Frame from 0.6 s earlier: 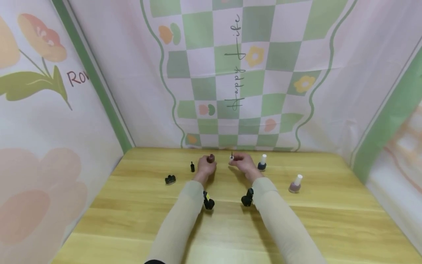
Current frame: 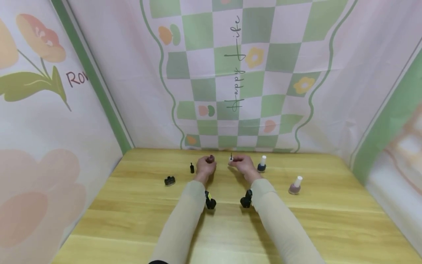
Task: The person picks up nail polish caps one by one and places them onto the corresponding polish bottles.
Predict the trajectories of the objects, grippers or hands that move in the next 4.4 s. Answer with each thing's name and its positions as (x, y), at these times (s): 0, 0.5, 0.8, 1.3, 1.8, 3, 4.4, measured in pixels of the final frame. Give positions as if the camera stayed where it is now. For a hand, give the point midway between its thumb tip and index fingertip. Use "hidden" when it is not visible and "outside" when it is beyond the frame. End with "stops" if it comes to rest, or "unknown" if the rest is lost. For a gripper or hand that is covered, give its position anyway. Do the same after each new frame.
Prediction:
plum nail polish bottle: (210, 159) (211, 160) (211, 161) (211, 163) (216, 163) (217, 166) (218, 168)
white brush cap: (231, 160) (231, 160) (231, 161) (234, 163) (234, 164) (237, 167) (239, 166)
left hand: (223, 161) (224, 161) (224, 163) (224, 165) (228, 166) (229, 170) (229, 172)
right hand: (239, 161) (239, 162) (239, 163) (242, 165) (243, 167) (246, 170) (247, 168)

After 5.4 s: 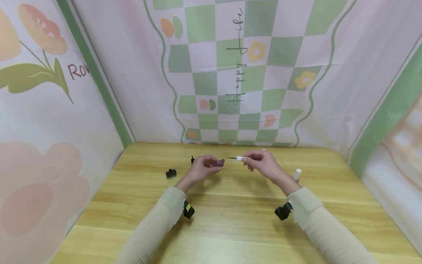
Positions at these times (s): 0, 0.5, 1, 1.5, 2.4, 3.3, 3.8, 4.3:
plum nail polish bottle: (220, 164) (220, 164) (220, 166) (221, 165) (222, 167) (225, 167) (226, 170) (226, 171)
white brush cap: (241, 158) (241, 158) (241, 160) (240, 160) (238, 162) (235, 164) stops
left hand: (229, 166) (230, 167) (230, 168) (231, 169) (234, 169) (237, 170) stops
right hand: (251, 159) (251, 159) (251, 161) (249, 161) (247, 162) (244, 164) stops

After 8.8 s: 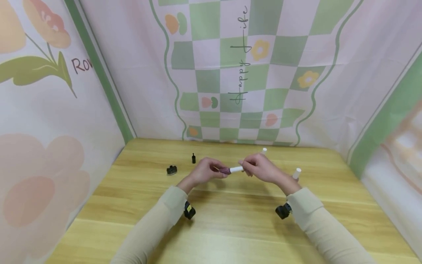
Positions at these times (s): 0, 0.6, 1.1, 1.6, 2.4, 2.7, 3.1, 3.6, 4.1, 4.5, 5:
plum nail polish bottle: (226, 171) (226, 171) (226, 170) (227, 171) (227, 171) (228, 170) (231, 168) (234, 164) (234, 158) (234, 156) (233, 153)
white brush cap: (236, 169) (235, 169) (235, 167) (236, 169) (236, 169) (236, 165) (236, 161) (236, 157) (236, 151) (236, 149) (235, 147)
left hand: (237, 174) (238, 174) (237, 174) (239, 174) (239, 174) (239, 173) (241, 171) (244, 168) (244, 161) (243, 158) (242, 155)
right hand: (250, 168) (249, 170) (246, 169) (250, 169) (248, 170) (246, 165) (245, 161) (245, 156) (246, 151) (246, 150) (244, 148)

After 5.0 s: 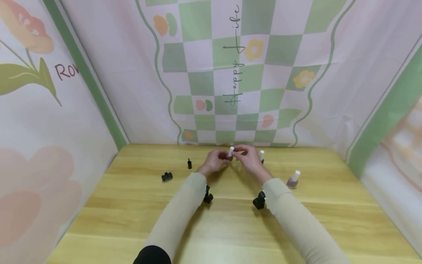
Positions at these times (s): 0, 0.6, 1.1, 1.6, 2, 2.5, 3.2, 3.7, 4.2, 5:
left hand: (239, 158) (241, 158) (238, 156) (232, 161) (227, 169) (220, 177) (207, 176) (187, 174) (174, 171) (176, 175)
right hand: (241, 150) (242, 150) (244, 150) (245, 153) (243, 156) (236, 162) (228, 162) (223, 160) (213, 159) (199, 162)

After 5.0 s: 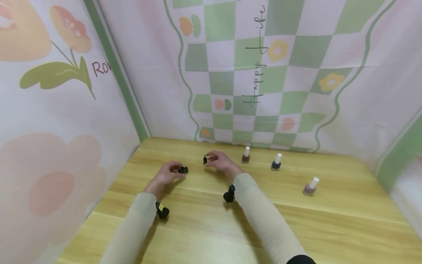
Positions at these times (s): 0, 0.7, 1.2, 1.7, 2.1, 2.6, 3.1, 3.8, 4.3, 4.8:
black nail polish bottle: (183, 170) (183, 170) (183, 170) (186, 169) (188, 168) (195, 165) (204, 166) (212, 167) (214, 166) (216, 167)
black brush cap: (205, 160) (205, 159) (204, 160) (209, 163) (213, 163) (222, 161) (231, 161) (241, 161) stops
left hand: (192, 170) (193, 170) (194, 171) (197, 172) (199, 171) (207, 168) (216, 168) (225, 171) (227, 170) (229, 172)
right hand: (214, 159) (213, 160) (213, 161) (217, 165) (221, 165) (230, 163) (240, 165) (251, 161) stops

